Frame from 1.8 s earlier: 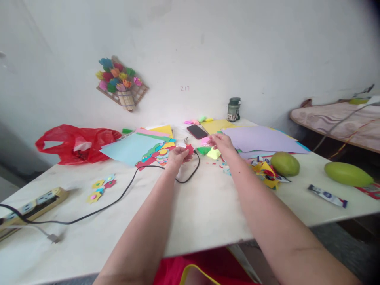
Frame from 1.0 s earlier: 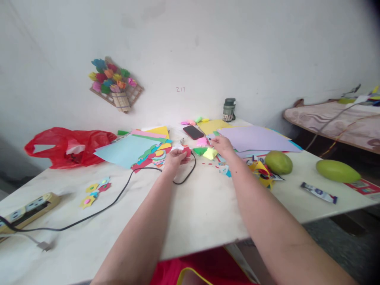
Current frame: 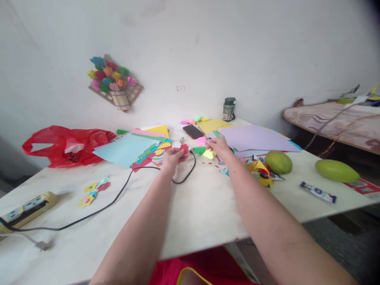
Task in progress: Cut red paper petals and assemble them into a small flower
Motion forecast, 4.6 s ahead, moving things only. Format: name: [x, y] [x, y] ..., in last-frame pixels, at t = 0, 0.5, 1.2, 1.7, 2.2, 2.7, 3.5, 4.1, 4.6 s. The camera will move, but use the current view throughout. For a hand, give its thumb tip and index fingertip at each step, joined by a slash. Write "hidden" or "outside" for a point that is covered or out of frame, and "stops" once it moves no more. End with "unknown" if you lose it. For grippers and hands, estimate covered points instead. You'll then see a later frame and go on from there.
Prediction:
right hand: [205, 141]/[206, 147] [201, 140]/[204, 142] [201, 144]/[202, 149] [200, 144]/[201, 148] [202, 142]/[202, 147] [204, 142]/[203, 144] [200, 146]/[197, 149] stops

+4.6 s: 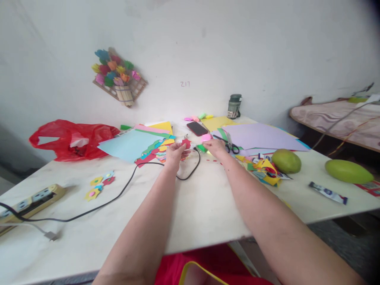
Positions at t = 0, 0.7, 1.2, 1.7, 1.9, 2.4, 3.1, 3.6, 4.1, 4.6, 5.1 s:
red paper flower: [186, 144] [187, 144] [175, 142] [169, 145] [169, 146] [164, 144] [171, 147] stops
white hot glue gun: hidden hidden [187, 144] [182, 143] [180, 142] [187, 124] [191, 138] [190, 140] stops
left hand: [190, 142]/[185, 147] [190, 142]/[185, 146] [179, 140]/[174, 143] [172, 144]/[167, 148] [172, 145]/[167, 148] [167, 143]/[164, 146] [173, 148]/[169, 151] [174, 149]/[172, 151] stops
right hand: [204, 144]/[202, 146] [204, 142]/[203, 144] [199, 141]/[197, 140] [190, 148]/[187, 144] [188, 146]/[185, 141] [185, 132]/[185, 130] [188, 147]/[194, 151] [187, 150]/[193, 153] stops

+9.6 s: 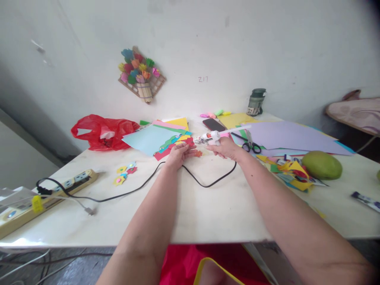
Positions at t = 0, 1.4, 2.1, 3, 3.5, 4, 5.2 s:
red paper flower: [189, 142] [183, 139] [187, 140] [196, 142] [197, 143] [200, 146] [202, 145]
white hot glue gun: [209, 138] [208, 137] [205, 142] [214, 148] stops
left hand: [191, 145]/[190, 146] [185, 140]/[184, 142] [189, 140]/[186, 143] [197, 143]/[196, 146] [198, 144]/[196, 148] [201, 147]/[200, 149] [202, 147]/[202, 148]
right hand: [206, 147]/[211, 149] [211, 144]/[211, 138] [209, 142]/[209, 143] [224, 141]/[222, 142] [223, 141]/[222, 142] [210, 136]/[211, 138] [203, 142]/[204, 145]

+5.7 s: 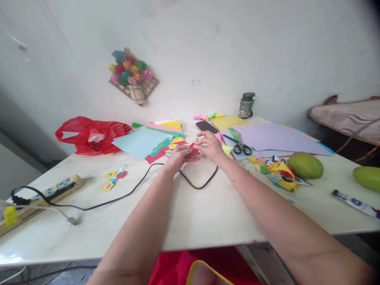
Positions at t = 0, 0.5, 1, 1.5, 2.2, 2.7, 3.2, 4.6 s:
right hand: [195, 146]/[196, 148] [197, 141]/[199, 138] [194, 145]/[196, 144] [193, 146]/[199, 148] [196, 141]/[201, 147] [194, 145]/[200, 149] stops

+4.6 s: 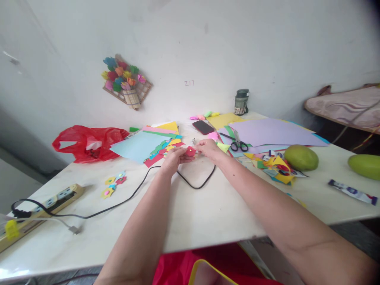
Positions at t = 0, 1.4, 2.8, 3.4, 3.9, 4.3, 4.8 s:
red paper flower: [191, 151] [191, 146] [190, 147] [189, 150] [185, 148] [184, 148] [182, 146]
left hand: [189, 147]/[191, 152] [191, 145]/[190, 150] [188, 144]/[188, 149] [187, 146]/[186, 151] [185, 144]/[183, 148] [183, 143]/[182, 147] [181, 142]/[179, 147]
right hand: [191, 147]/[195, 150] [191, 138]/[196, 146] [195, 145]/[196, 140] [192, 146]/[192, 143] [196, 139]/[198, 148] [190, 146]/[197, 147] [193, 145]/[200, 153]

